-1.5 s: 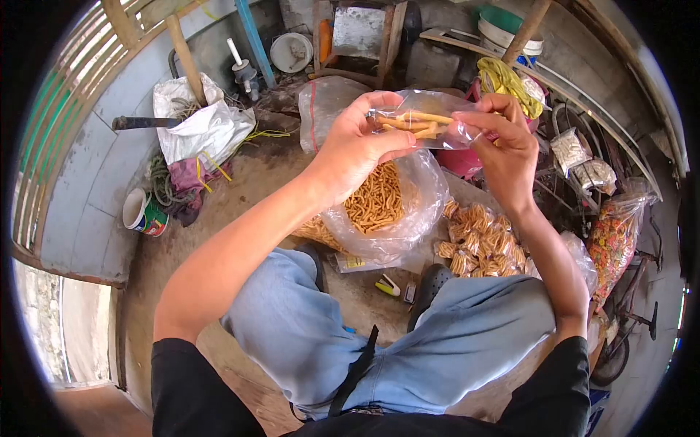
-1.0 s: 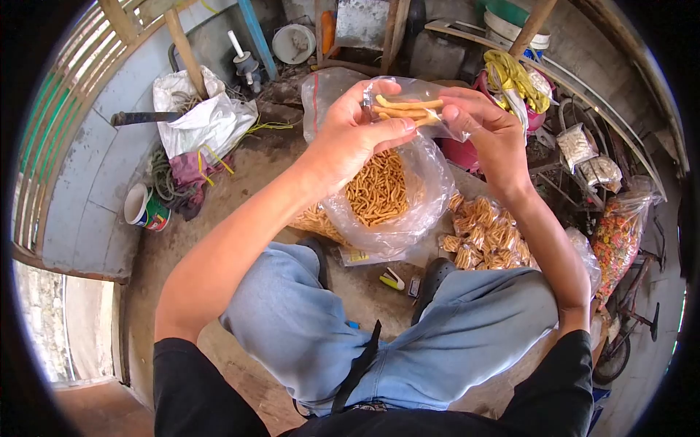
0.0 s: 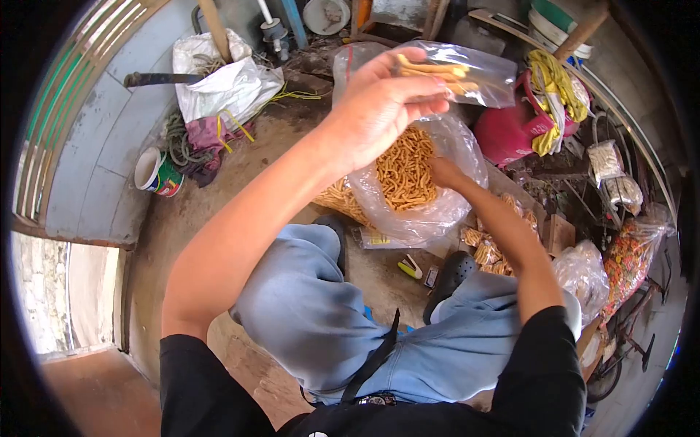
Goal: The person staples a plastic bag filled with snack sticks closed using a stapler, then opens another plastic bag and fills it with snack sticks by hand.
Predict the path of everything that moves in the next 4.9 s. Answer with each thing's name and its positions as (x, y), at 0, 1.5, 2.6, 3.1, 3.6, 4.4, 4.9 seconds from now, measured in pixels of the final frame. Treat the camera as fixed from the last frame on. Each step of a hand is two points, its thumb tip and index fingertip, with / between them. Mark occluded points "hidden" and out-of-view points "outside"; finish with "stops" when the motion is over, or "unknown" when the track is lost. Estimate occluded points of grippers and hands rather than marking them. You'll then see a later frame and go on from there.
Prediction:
small clear plastic bag: (451, 74) (485, 93) (491, 99) (538, 169) (514, 272) (467, 171) (391, 62)
pair of yellow snack sticks: hidden (574, 118) (510, 108) hidden hidden hidden hidden
left hand: (435, 81)/(432, 56) (459, 99)/(447, 68) (475, 108)/(465, 87) (511, 185)/(502, 141) (503, 293)/(484, 240) (457, 162)/(457, 148) (358, 53)/(375, 56)
right hand: (427, 170)/(425, 164) (598, 135)/(590, 112) (535, 96)/(510, 91) (606, 175)/(560, 167) (547, 284)/(533, 255) (504, 170)/(484, 152) (452, 153)/(447, 149)

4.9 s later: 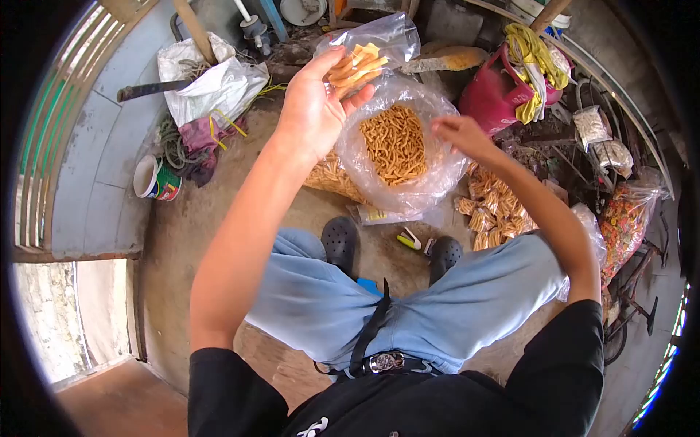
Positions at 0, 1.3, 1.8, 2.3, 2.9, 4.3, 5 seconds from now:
small clear plastic bag: (367, 55) (414, 48) (418, 52) (411, 47) (405, 47) (439, 68) (442, 70)
pair of yellow snack sticks: hidden hidden hidden hidden (474, 52) (456, 62) (459, 68)
left hand: (338, 50)/(353, 51) (389, 39)/(398, 42) (392, 40)/(400, 43) (385, 37)/(394, 39) (379, 35)/(388, 39) (427, 68)/(424, 57) (417, 50)/(430, 57)
right hand: (435, 128)/(430, 125) (415, 150)/(419, 151) (414, 159)/(416, 158) (416, 170)/(415, 167) (491, 64)/(488, 58) (481, 68)/(481, 55) (480, 74)/(478, 60)

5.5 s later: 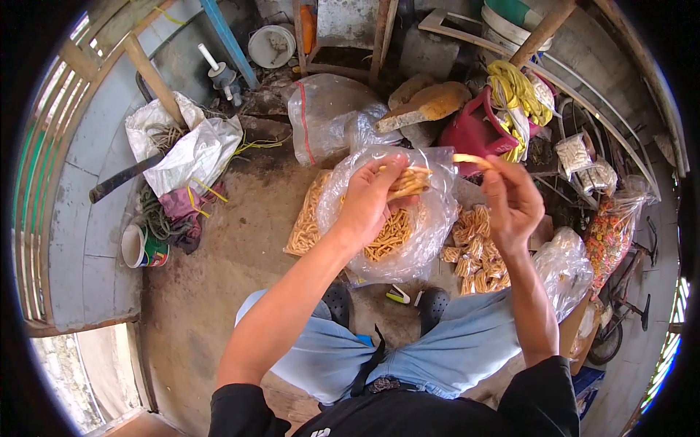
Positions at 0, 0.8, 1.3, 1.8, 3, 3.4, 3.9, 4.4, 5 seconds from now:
small clear plastic bag: (416, 176) (421, 186) (416, 183) (395, 157) (368, 148) (371, 162) (358, 169) (386, 175) (408, 205)
pair of yellow snack sticks: (470, 161) (428, 176) hidden hidden hidden hidden hidden hidden hidden
curved yellow snack stick: hidden hidden hidden hidden hidden hidden hidden (455, 175) (432, 188)
left hand: (400, 160)/(410, 165) (429, 182)/(425, 172) (424, 176)/(419, 171) (384, 151)/(389, 150) (349, 136)/(360, 137) (353, 145)/(364, 147) (318, 140)/(342, 149) (351, 152)/(369, 156) (409, 194)/(405, 184)
right hand: (483, 176)/(484, 164) (449, 186)/(450, 169) (455, 186)/(446, 169) (428, 185)/(425, 179) (405, 195)/(406, 191) (364, 215)/(367, 215) (381, 178)/(382, 174) (478, 191)/(471, 173) (456, 197)/(458, 192)

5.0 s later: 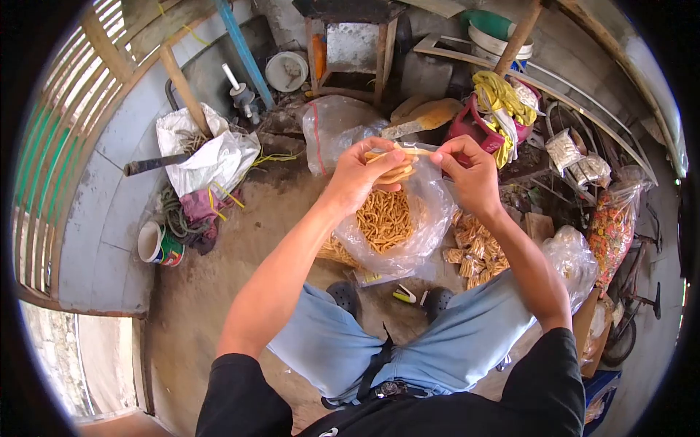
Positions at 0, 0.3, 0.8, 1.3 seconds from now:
left hand: (397, 151)/(395, 148) (408, 162)/(403, 154) (408, 153)/(411, 159) (403, 146)/(406, 154)

